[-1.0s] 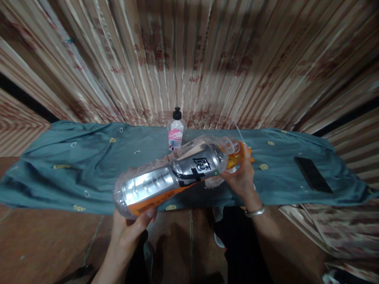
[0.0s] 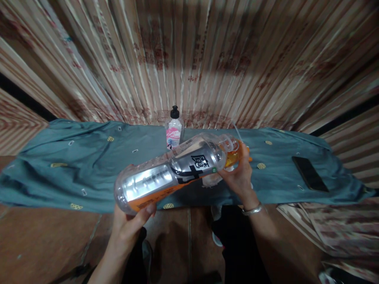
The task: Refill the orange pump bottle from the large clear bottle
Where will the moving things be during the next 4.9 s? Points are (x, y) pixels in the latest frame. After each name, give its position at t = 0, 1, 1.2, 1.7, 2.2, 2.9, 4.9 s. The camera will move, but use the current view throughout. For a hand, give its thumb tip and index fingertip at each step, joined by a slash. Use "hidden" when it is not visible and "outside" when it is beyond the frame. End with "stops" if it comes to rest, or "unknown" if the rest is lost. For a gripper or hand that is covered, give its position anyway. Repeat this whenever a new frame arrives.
left hand: (154, 196)/(147, 174) (150, 194)/(150, 198) (148, 195)/(151, 192) (148, 196)/(150, 189) (146, 194)/(151, 186) (146, 192)/(149, 180) (146, 197)/(149, 204)

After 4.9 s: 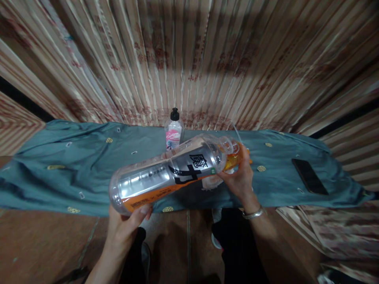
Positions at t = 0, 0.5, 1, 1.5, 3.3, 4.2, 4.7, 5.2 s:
small orange pump bottle: (232, 158) (230, 158) (229, 158) (229, 159) (229, 157) (225, 156) stops
left hand: (145, 200)/(147, 206) (143, 200)/(147, 208) (141, 201)/(145, 211) (143, 199)/(145, 197) unknown

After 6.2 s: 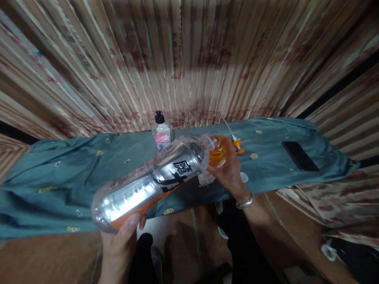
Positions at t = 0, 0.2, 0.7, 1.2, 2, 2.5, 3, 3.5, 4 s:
left hand: (136, 209)/(121, 184) (137, 207)/(122, 185) (140, 207)/(123, 186) (139, 207)/(122, 188) (139, 207)/(122, 188) (141, 206)/(125, 184) (143, 203)/(130, 184) (146, 204)/(133, 185) (148, 204)/(132, 183)

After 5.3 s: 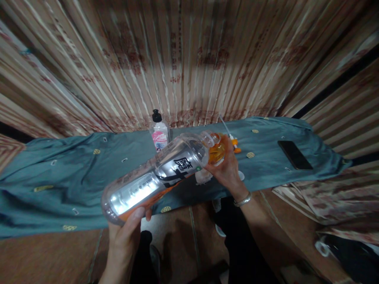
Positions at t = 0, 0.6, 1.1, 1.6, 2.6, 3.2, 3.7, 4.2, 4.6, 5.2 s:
large clear bottle with silver and orange label: (157, 177) (159, 178) (160, 177) (160, 177) (160, 177) (158, 178) (153, 180) (153, 181) stops
left hand: (145, 200)/(129, 181) (147, 201)/(131, 180) (146, 202)/(129, 181) (148, 200)/(131, 181) (148, 199)/(133, 178) (146, 200)/(131, 181) (138, 201)/(125, 182) (137, 202)/(125, 181) (137, 203)/(124, 183) (135, 204)/(122, 186)

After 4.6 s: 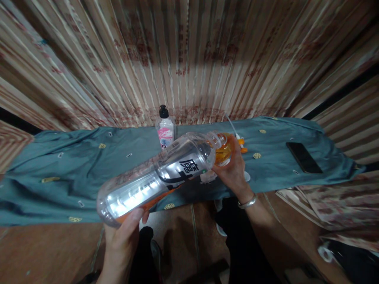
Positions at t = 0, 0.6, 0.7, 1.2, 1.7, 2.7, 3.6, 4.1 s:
left hand: (144, 199)/(130, 179) (142, 200)/(128, 181) (143, 200)/(128, 183) (143, 200)/(130, 182) (135, 205)/(126, 185) (141, 203)/(127, 182) (138, 202)/(127, 181) (146, 199)/(133, 181)

